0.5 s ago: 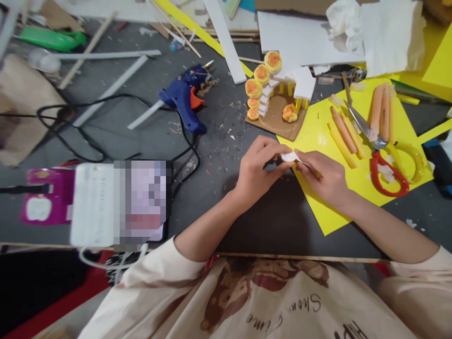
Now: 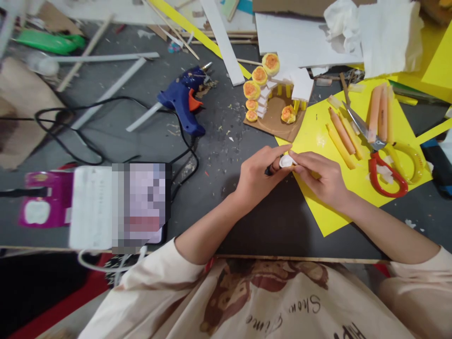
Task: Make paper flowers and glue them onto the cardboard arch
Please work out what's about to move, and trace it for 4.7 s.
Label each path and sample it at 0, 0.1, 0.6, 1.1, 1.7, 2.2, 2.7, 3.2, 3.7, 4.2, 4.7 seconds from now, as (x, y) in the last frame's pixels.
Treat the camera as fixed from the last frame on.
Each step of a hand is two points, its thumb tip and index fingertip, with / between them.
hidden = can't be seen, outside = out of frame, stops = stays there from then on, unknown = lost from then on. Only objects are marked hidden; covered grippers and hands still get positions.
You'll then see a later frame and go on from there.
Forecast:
white tissue paper flower: (286, 161) (287, 162) (295, 161) (292, 161) (296, 163) (292, 158) stops
left hand: (292, 164)/(293, 149) (291, 165)/(296, 150) (288, 165)/(301, 152) (293, 166)/(298, 157) (288, 166)/(303, 158) (293, 165)/(296, 156) (293, 167)/(297, 161) (293, 168)/(296, 163) (290, 165)/(291, 161) (290, 165)/(290, 160) (289, 166)/(300, 152)
right hand: (295, 168)/(282, 157) (294, 167)/(283, 160) (295, 161)/(291, 158) (300, 161)/(298, 164) (298, 157)/(302, 176) (294, 160)/(296, 165) (299, 161)/(294, 158) (297, 162)/(296, 161) (300, 165)/(288, 160) (298, 164)/(287, 163) (296, 161)/(295, 161)

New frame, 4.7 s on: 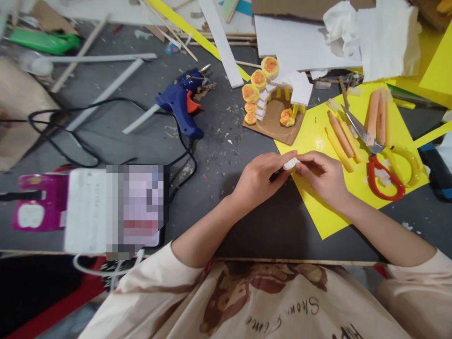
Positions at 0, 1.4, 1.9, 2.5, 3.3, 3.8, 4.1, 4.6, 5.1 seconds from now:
white tissue paper flower: (290, 164) (289, 166) (288, 166) (287, 166) (293, 168) (290, 170) (298, 160) (303, 152) (304, 149)
black-handled craft tool: (275, 175) (275, 172) (274, 171) (275, 173) (276, 177) (263, 170) hidden hidden hidden
left hand: (288, 170)/(299, 155) (291, 171)/(294, 164) (289, 171)/(290, 163) (290, 171)/(292, 163) (297, 171)/(289, 168) (290, 160)/(280, 170) (255, 132)/(255, 145) (181, 121)/(169, 125) (219, 110)/(205, 113)
right hand: (295, 164)/(294, 164) (296, 165)/(293, 164) (298, 168)/(290, 164) (298, 175)/(287, 164) (292, 173)/(286, 165) (288, 183)/(286, 174) (298, 172)/(295, 159) (305, 163)/(300, 151) (306, 159)/(301, 150)

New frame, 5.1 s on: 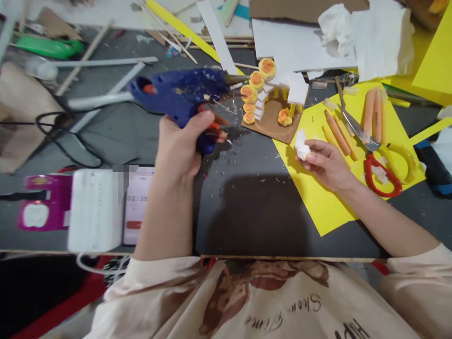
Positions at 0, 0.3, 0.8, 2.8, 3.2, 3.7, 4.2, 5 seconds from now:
white tissue paper flower: (302, 147) (303, 143) (302, 145) (305, 148) (300, 151) (298, 155) (295, 159) (294, 161)
blue hot glue gun: (185, 96) (234, 131) (242, 143) (181, 103) stops
left hand: (218, 110)/(205, 113) (258, 151)/(247, 147) (256, 155)/(244, 157) (121, 106)/(120, 96) (282, 168)/(299, 149) (283, 168)/(299, 158) (276, 169)/(279, 142) (275, 167)/(274, 134)
right hand: (304, 156)/(299, 148) (304, 153)/(301, 144) (301, 155)/(300, 146) (305, 159)/(304, 147) (300, 163)/(298, 149) (297, 163)/(295, 153) (294, 167)/(293, 159) (291, 168)/(290, 162)

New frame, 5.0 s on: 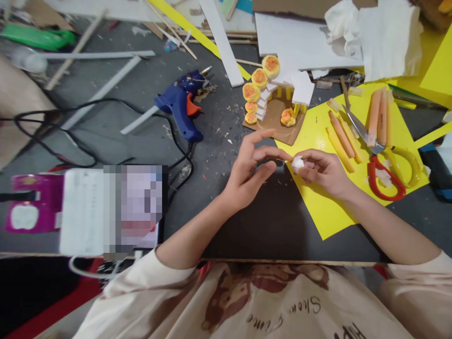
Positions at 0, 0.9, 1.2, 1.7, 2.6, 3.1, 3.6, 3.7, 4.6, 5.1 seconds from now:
left hand: (278, 170)/(278, 136) (281, 173)/(282, 139) (282, 171)/(282, 144) (290, 170)/(276, 143) (281, 168)/(279, 145) (279, 170)/(287, 150) (283, 166)/(281, 143) (281, 166)/(285, 148) (287, 170)/(291, 158) (285, 171)/(290, 164)
right hand: (294, 171)/(292, 164) (292, 172)/(290, 170) (290, 172)/(289, 164) (285, 175)/(287, 166) (289, 172)/(287, 166) (290, 173)/(290, 167) (289, 173)/(286, 166) (288, 173)/(285, 166) (294, 169)/(288, 162) (290, 174)/(285, 157)

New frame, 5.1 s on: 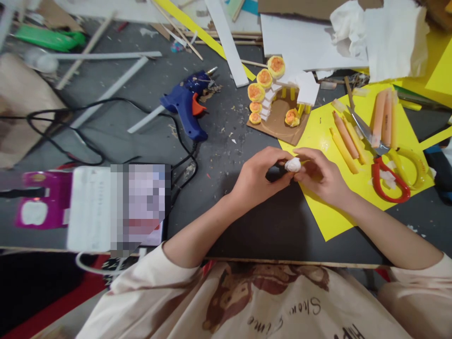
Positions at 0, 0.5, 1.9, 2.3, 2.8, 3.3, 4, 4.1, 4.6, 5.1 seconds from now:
right hand: (294, 174)/(289, 157) (298, 167)/(293, 159) (291, 173)/(296, 163) (294, 170)/(294, 161) (292, 172)/(295, 163) (293, 171)/(296, 167) (305, 159)/(309, 167) (307, 157)/(312, 167) (329, 155)/(326, 152) (339, 139)/(339, 133)

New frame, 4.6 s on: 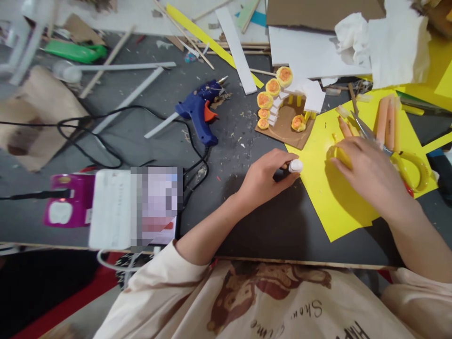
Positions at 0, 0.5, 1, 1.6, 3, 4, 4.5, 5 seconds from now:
orange marker pen: (345, 128) (342, 137) (318, 158) (342, 163) (333, 175) stops
right hand: (333, 158)/(331, 155) (343, 142)/(343, 137) (320, 160)/(304, 152) (332, 161)/(322, 162) (302, 169)/(306, 171) stops

